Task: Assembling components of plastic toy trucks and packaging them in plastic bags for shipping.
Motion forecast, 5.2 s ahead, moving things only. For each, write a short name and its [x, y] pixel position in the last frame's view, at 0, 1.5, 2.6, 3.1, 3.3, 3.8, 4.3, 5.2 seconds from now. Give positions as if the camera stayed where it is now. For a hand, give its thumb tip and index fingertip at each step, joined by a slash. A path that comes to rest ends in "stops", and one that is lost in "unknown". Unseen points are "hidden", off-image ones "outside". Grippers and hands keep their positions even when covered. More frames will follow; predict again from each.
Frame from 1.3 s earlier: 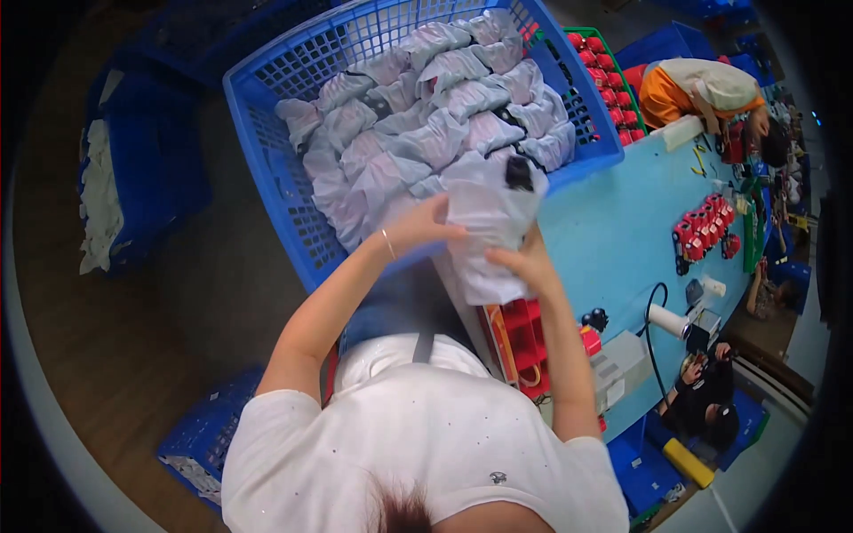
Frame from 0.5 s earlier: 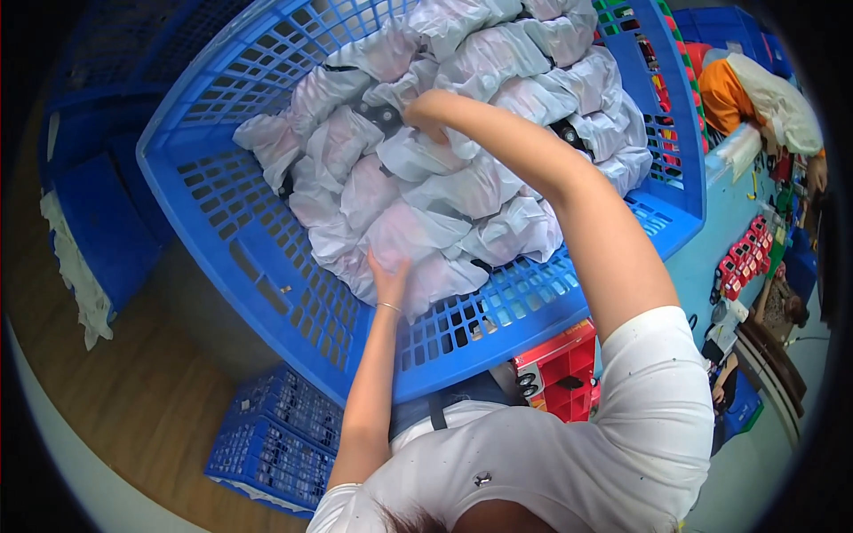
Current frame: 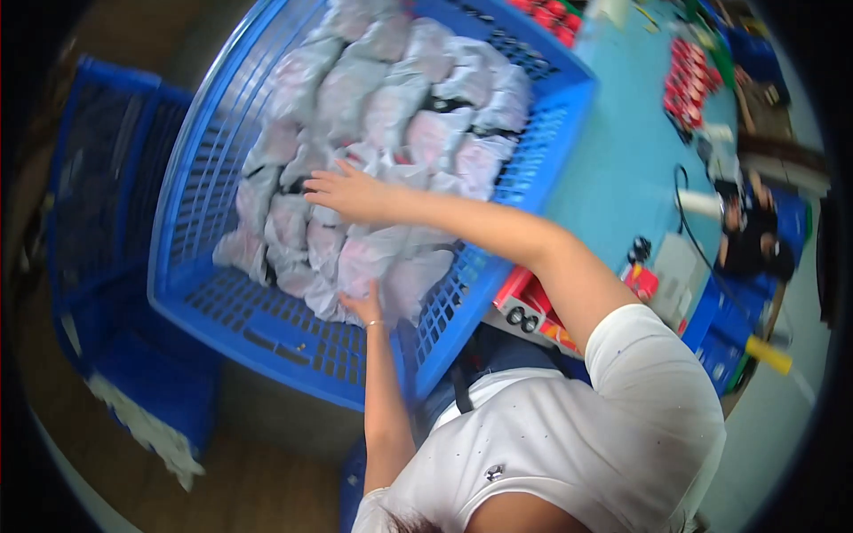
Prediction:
red toy truck cab: hidden [689, 431] [691, 463] [665, 491] [643, 492] [592, 418] stops
left hand: [374, 278]/[341, 288] [686, 414]/[716, 386] [677, 482]/[709, 451] [680, 456]/[675, 451] [654, 457]/[649, 453] [588, 414]/[592, 402] [582, 407]/[588, 394] [596, 428]/[607, 421]
right hand: [347, 204]/[322, 189] [689, 425]/[690, 407] [670, 474]/[681, 460] [672, 490]/[673, 489] [655, 485]/[653, 485] [593, 426]/[601, 422] [602, 427]/[604, 427] [600, 418]/[608, 421]

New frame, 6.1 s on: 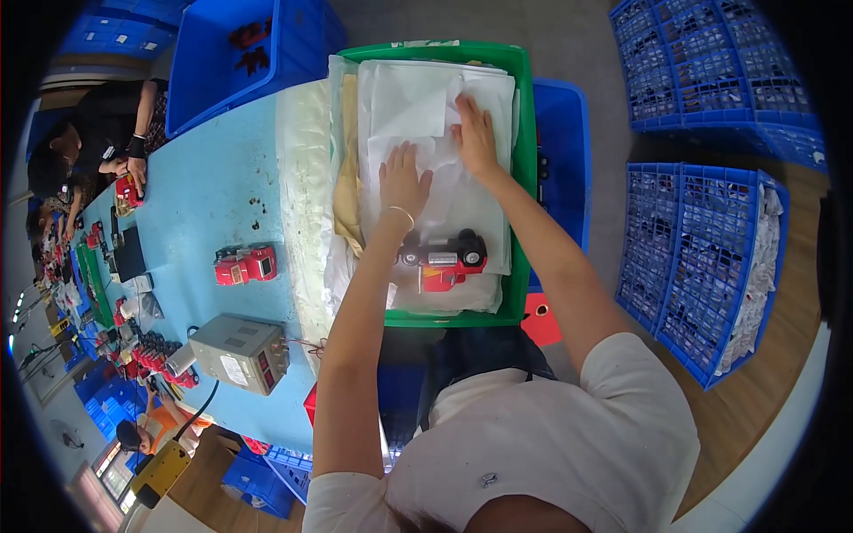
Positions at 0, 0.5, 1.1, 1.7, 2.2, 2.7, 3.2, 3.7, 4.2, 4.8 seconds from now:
red toy truck cab: [445, 259] [445, 259] [437, 269] [430, 279] [424, 269] [410, 290] [325, 474] [337, 511] [377, 503] [422, 465]
white wrapping bag: [437, 160] [472, 172] [443, 265] [418, 304] [414, 310] [374, 390] outside outside [376, 529] [410, 498]
left hand: [426, 173]/[412, 145] [451, 143]/[438, 108] [481, 150]/[484, 125] [429, 297]/[427, 291] [433, 282]/[434, 278] [446, 325]/[388, 313] [376, 517]/[333, 487] [355, 522]/[345, 506] [391, 507]/[399, 505] [430, 470]/[441, 469]
right hand: [463, 123]/[459, 103] [451, 209]/[437, 199] [450, 322]/[437, 317] [449, 287]/[436, 242] [450, 286]/[447, 236] [437, 323]/[446, 261] [386, 485]/[341, 459] [348, 514]/[333, 497] [383, 505]/[377, 494] [391, 461]/[395, 464]

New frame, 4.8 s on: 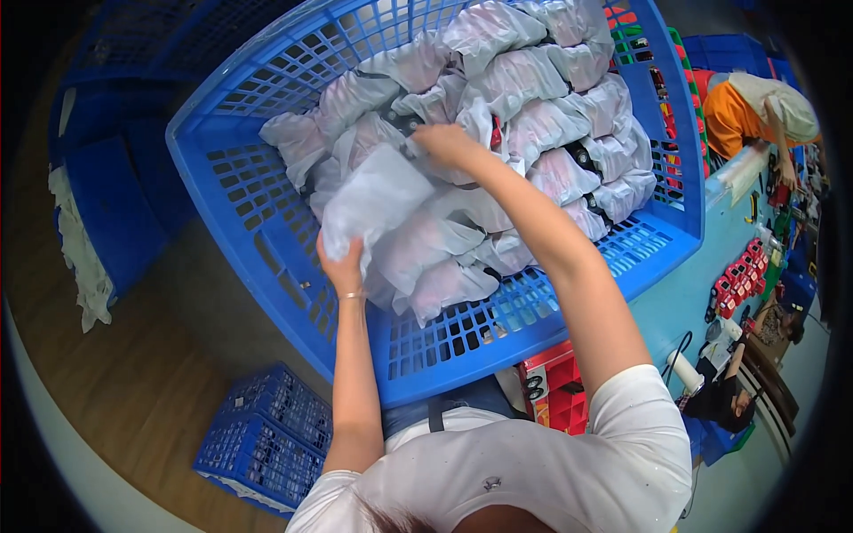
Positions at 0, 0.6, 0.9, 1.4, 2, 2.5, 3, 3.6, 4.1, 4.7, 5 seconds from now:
red toy truck cab: [373, 203] [404, 184] [383, 178] hidden hidden hidden hidden hidden hidden hidden hidden
white wrapping bag: [373, 203] [404, 184] [383, 178] hidden hidden hidden hidden hidden hidden hidden hidden
red toy truck cab: [597, 446] [597, 446] [597, 446] [604, 449] [557, 477] [547, 428] [591, 468] [586, 488] [589, 483] [563, 462] [535, 432]
test plug with red and black wires: [556, 430] [556, 430] [556, 430] [556, 430] hidden hidden [576, 519] [582, 526] [564, 511] hidden hidden
left hand: [360, 233]/[333, 222] [388, 190]/[363, 177] [349, 190]/[327, 184] [582, 299]/[571, 251] [559, 492]/[581, 495] [571, 500]/[577, 512] [603, 495]/[597, 486] [600, 508]/[586, 509] [601, 511]/[600, 496] [592, 468]/[579, 466] [574, 429]/[593, 417]
right hand: [436, 156]/[421, 142] [434, 152]/[424, 135] [551, 305]/[584, 284] [608, 453]/[611, 462] [556, 499]/[568, 498] [552, 413]/[551, 412] [575, 524]/[583, 518] [581, 527]/[588, 532] [551, 530]/outside [555, 483]/[557, 480] [529, 448]/[536, 446]

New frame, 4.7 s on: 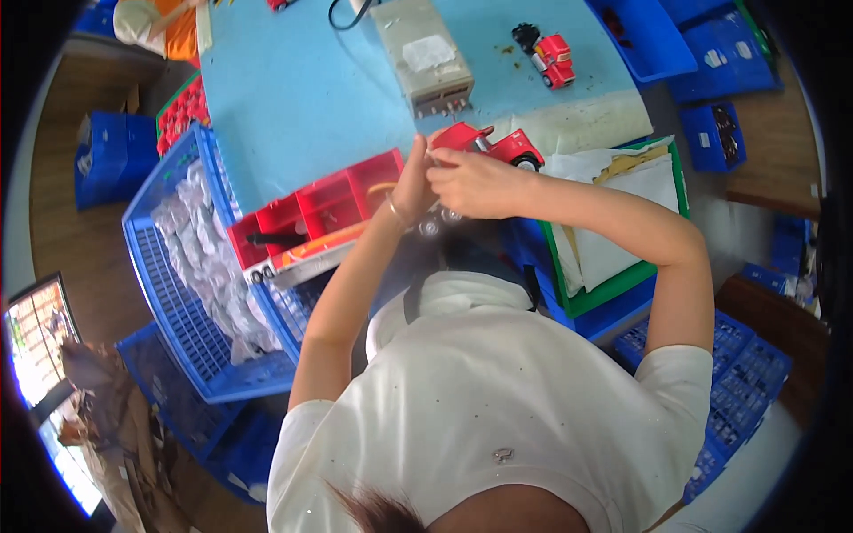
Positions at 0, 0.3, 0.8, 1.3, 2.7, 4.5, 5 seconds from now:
red toy truck cab: [480, 160] [472, 187] [455, 197] [456, 194] [421, 112] [327, 110] [327, 110]
red toy truck cab: [546, 56] [546, 56] [546, 56] [546, 56] [546, 56] [400, 110] [414, 110]
red toy truck trailer: [320, 216] [327, 223] [326, 223] [324, 219] [288, 213] stops
test plug with red and black wires: hidden hidden hidden hidden [461, 129] [446, 90] [444, 98]
left hand: [416, 135]/[457, 142] [412, 158]/[394, 131] [409, 172]/[392, 141] [407, 171]/[391, 142] [402, 173]/[422, 141] [368, 99]/[402, 103] [377, 94]/[425, 103]
right hand: [457, 199]/[452, 194] [462, 214]/[457, 205] [442, 226]/[437, 214] [448, 226]/[442, 212] [459, 141]/[465, 117] [442, 99]/[439, 80] [435, 107]/[449, 84]

